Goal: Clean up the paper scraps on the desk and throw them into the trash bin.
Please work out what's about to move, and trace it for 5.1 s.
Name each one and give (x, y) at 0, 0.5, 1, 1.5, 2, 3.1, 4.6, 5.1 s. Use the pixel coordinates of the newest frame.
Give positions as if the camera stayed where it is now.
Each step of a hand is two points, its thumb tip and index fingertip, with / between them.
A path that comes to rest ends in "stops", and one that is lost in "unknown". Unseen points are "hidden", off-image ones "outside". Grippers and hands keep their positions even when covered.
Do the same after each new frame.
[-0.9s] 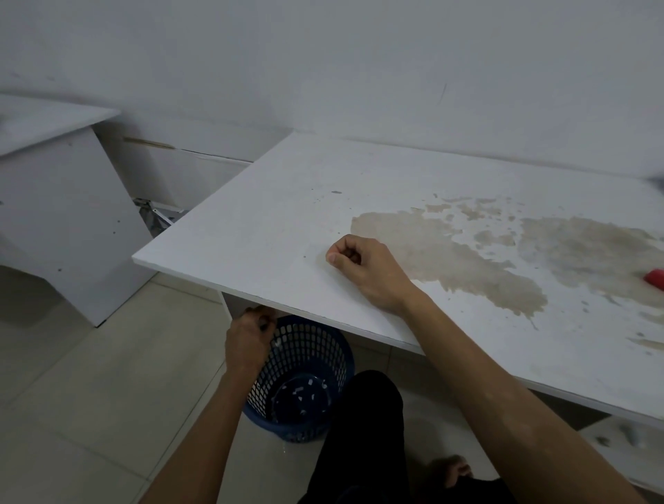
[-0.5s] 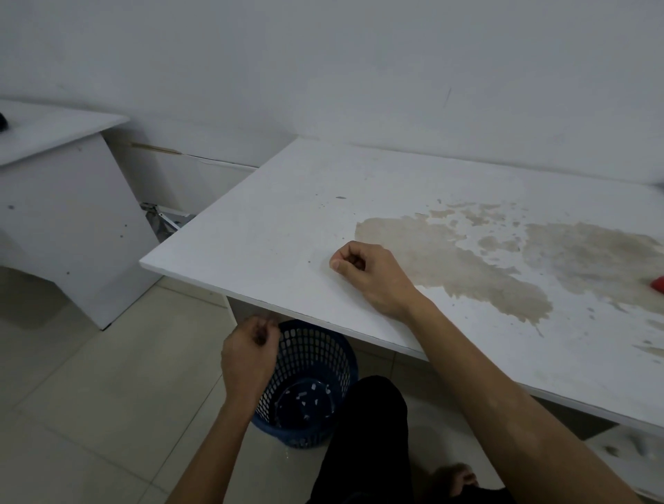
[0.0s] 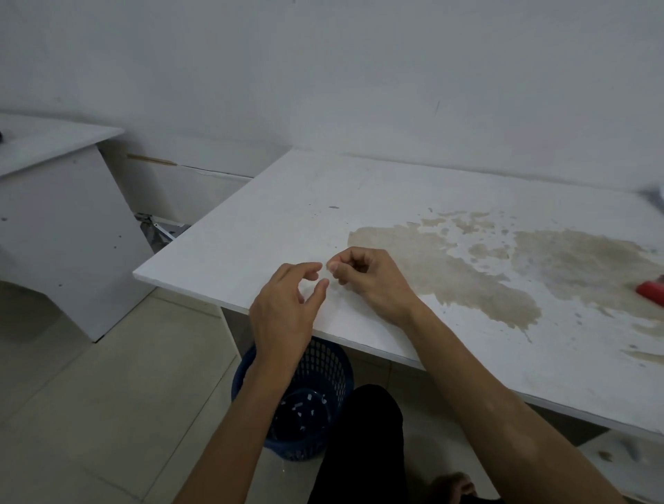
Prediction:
small white paper scrap: hidden hidden hidden hidden hidden (472, 244) (376, 260) (362, 269)
left hand: (325, 279)/(320, 265) (343, 267)/(333, 263) (337, 252)/(330, 265) (284, 314)/(283, 326) (276, 341)/(276, 340) (365, 264)/(365, 261) (369, 260)/(368, 255) (362, 269)/(363, 270)
right hand: (332, 263)/(330, 269) (341, 254)/(336, 261) (342, 253)/(332, 251) (337, 265)/(330, 266) (337, 267)/(329, 271) (484, 245)/(473, 241) (382, 257)/(380, 259) (369, 266)/(370, 262)

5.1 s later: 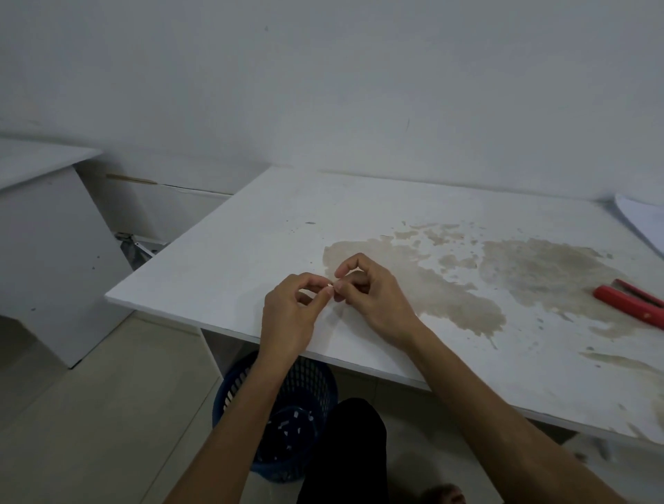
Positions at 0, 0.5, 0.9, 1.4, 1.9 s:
small white paper scrap: (332, 285) (323, 299) hidden hidden hidden
left hand: (332, 285)/(333, 285) (322, 299)/(319, 301) (268, 365)/(271, 370) (254, 346)/(244, 364) (285, 363)/(283, 374)
right hand: (338, 281)/(339, 277) (332, 290)/(328, 287) (303, 291)/(296, 282) (300, 296)/(296, 286) (310, 287)/(303, 284)

